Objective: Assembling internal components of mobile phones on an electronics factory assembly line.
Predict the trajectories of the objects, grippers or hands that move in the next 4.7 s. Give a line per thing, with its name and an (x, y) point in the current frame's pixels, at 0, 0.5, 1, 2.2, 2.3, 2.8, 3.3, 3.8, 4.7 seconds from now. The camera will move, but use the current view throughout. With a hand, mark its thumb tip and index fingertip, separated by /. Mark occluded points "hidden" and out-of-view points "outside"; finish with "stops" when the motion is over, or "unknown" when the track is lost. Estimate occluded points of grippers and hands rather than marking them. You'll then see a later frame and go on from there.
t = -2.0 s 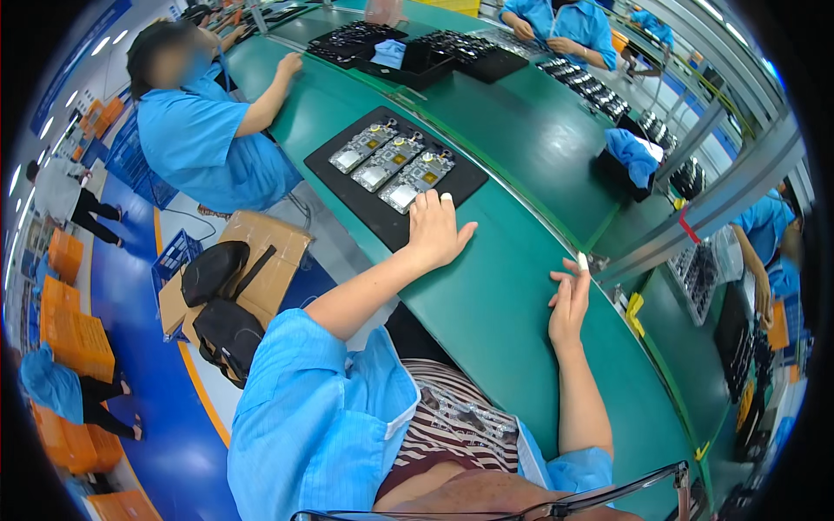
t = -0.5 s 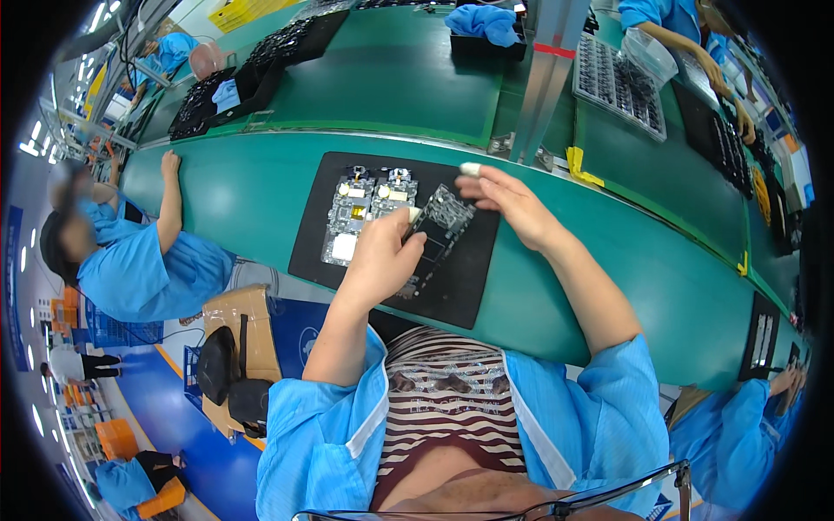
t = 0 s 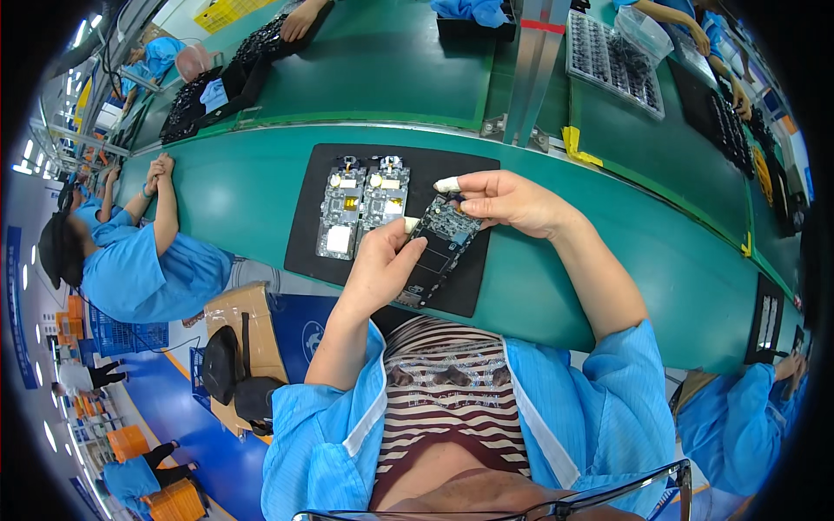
phone circuit board: (437, 247) (437, 247) (436, 243) (438, 242) (438, 243) (447, 249) (460, 247) (460, 249) (460, 272)
left hand: (423, 241)/(421, 246) (420, 239)/(419, 245) (425, 237)/(409, 250) (423, 232)/(408, 246) (421, 234)/(406, 247) (437, 232)/(436, 236) (446, 234)/(439, 224) (445, 237)/(434, 231) (406, 203)/(387, 198)
right hand: (461, 199)/(439, 189) (466, 193)/(440, 189) (464, 194)/(436, 182) (460, 197)/(438, 185) (458, 202)/(436, 192) (462, 206)/(440, 199) (480, 177)/(469, 183) (478, 188)/(464, 188) (487, 178)/(475, 157)

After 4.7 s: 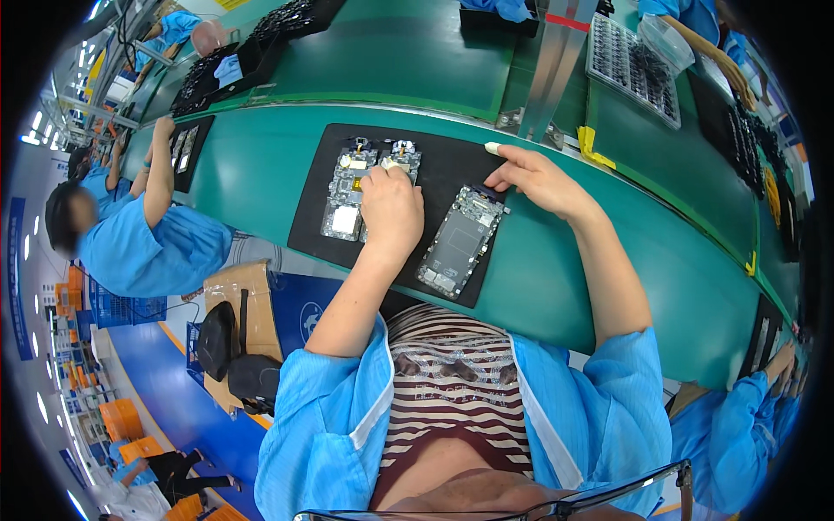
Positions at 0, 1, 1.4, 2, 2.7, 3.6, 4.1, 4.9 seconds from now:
phone circuit board: (395, 186) (438, 243) (440, 239) (439, 235) (441, 232) (409, 216) (414, 185) (414, 185)
phone circuit board: (348, 190) (348, 190) (348, 190) (348, 190) (348, 190) (348, 190) (348, 187) (426, 245)
left hand: (416, 188)/(398, 182) (431, 225)/(440, 214) (429, 225)/(436, 217) (428, 223)/(432, 208) (430, 220)/(429, 218) (406, 191)/(409, 181) (375, 186)/(356, 179) (421, 223)/(430, 214)
right hand: (500, 170)/(489, 149) (467, 196)/(445, 189) (472, 187)/(450, 182) (472, 186)/(446, 177) (470, 193)/(446, 179) (492, 152)/(483, 129) (489, 160)/(481, 135) (472, 183)/(451, 181)

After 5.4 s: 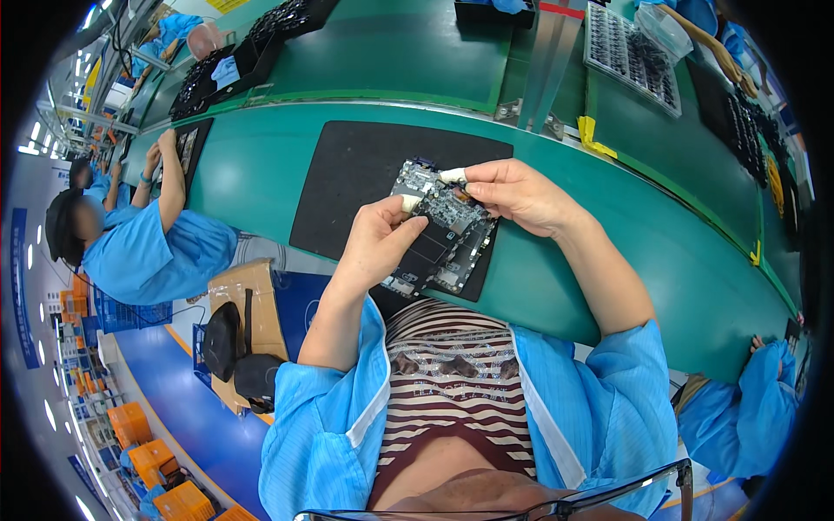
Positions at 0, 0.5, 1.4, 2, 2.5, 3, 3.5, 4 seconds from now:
black mat tray: (401, 208) (401, 208) (401, 208) (401, 208) (401, 208) (401, 205) (551, 239) (636, 281)
phone circuit board: (434, 237) (436, 232) (438, 226) (423, 240) (355, 197) (363, 201) stops
left hand: (426, 220)/(434, 214) (422, 219)/(424, 201) (425, 216)/(421, 219) (416, 228)/(421, 217) (348, 176)/(352, 167) (328, 186)/(316, 175) (475, 224)/(479, 202) (482, 229)/(498, 210)
right hand: (465, 190)/(442, 181) (467, 184)/(444, 171) (463, 192)/(444, 185) (451, 210)/(441, 198) (486, 156)/(477, 131) (493, 156)/(483, 133) (502, 260)/(496, 230) (561, 252)/(564, 217)

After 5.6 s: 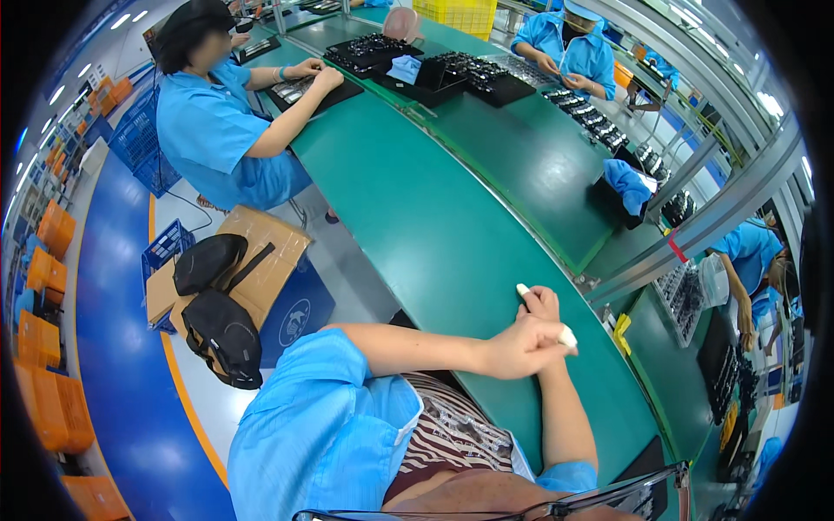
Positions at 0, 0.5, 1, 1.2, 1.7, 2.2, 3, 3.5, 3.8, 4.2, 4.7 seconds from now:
left hand: (557, 348)/(569, 339) (399, 400)/(399, 292) (413, 388)/(415, 215) (457, 416)/(491, 252) (455, 418)/(418, 332) (377, 353)/(339, 197) (319, 310)/(280, 226) (330, 328)/(346, 189) (524, 314)/(592, 236) (601, 326)/(618, 303) (445, 241)/(435, 218)
right hand: (521, 308)/(522, 291) (522, 310)/(520, 292) (519, 308)/(515, 291) (515, 310)/(511, 293) (513, 314)/(510, 296) (518, 316)/(516, 302) (520, 310)/(519, 293) (519, 317)/(517, 300) (517, 295)/(514, 282) (530, 293)/(527, 283) (535, 297)/(533, 284)

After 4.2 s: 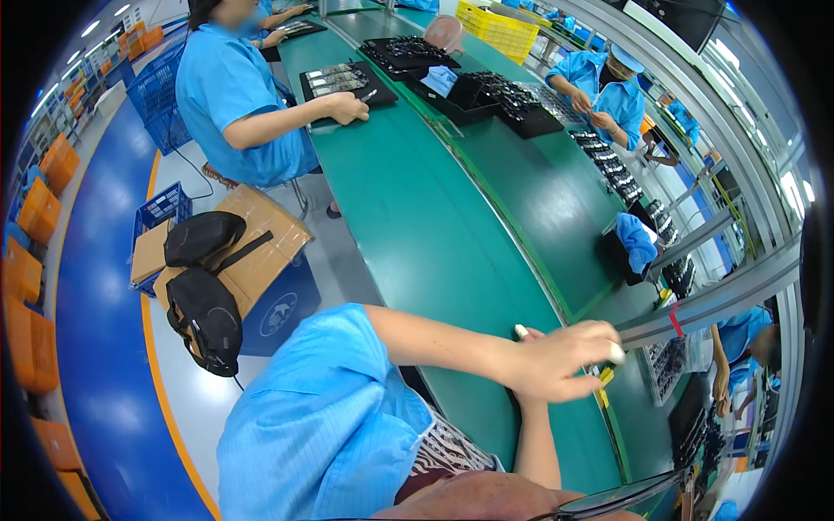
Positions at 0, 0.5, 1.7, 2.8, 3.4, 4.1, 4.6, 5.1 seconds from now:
black mat tray: (348, 89) (348, 89) (511, 331) (476, 322) stops
phone circuit board: (340, 87) (340, 87) (587, 351) (559, 380) (542, 371) (526, 367) (510, 365) (511, 368)
left hand: (593, 384)/(614, 365) (452, 265)/(447, 240) (492, 373)/(506, 328) (491, 351)/(491, 348) (482, 345)/(481, 343) (482, 345)/(477, 345) (484, 345)/(481, 344) (503, 350)/(502, 343)
right hand: (525, 332)/(524, 322) (528, 337)/(530, 324) (535, 343)/(532, 330) (535, 342)/(518, 329) (532, 349)/(523, 328) (528, 346)/(518, 331) (518, 357)/(509, 349) (570, 333)/(558, 323)

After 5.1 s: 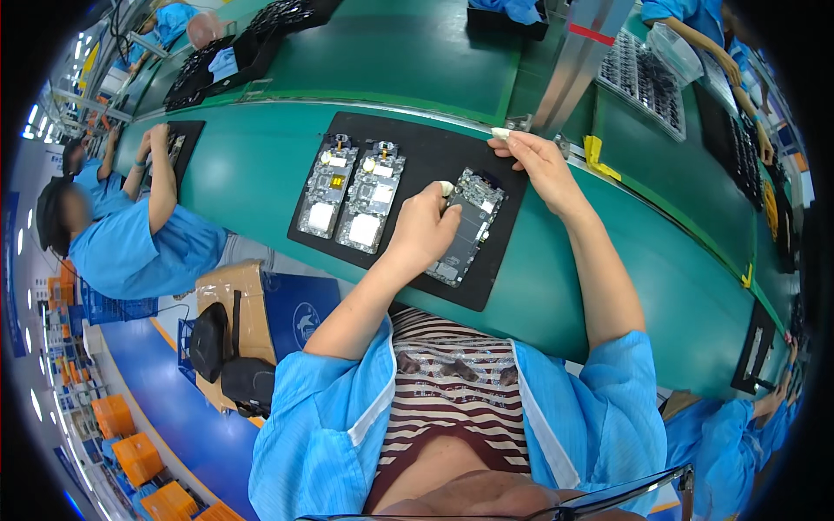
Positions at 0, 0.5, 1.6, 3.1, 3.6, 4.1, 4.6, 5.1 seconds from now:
phone circuit board: (464, 228) (456, 262) stops
phone circuit board: (371, 197) (376, 185) (431, 241) (429, 247) (430, 245) (391, 213) (400, 208) (400, 208)
phone circuit board: (328, 188) (328, 188) (328, 188) (328, 188) (328, 188) (328, 188) (326, 187) (318, 162)
left hand: (458, 210)/(454, 203) (395, 192)/(375, 184) (429, 221)/(437, 214) (422, 230)/(421, 229) (424, 225)/(423, 224) (386, 188)/(391, 177) (377, 178)/(356, 166) (328, 168)/(322, 169)
right hand: (509, 139)/(493, 136) (507, 143)/(493, 137) (466, 193)/(443, 181) (459, 212)/(436, 202) (459, 206)/(444, 206) (493, 148)/(477, 135) (500, 147)/(488, 136) (498, 149)/(485, 138)

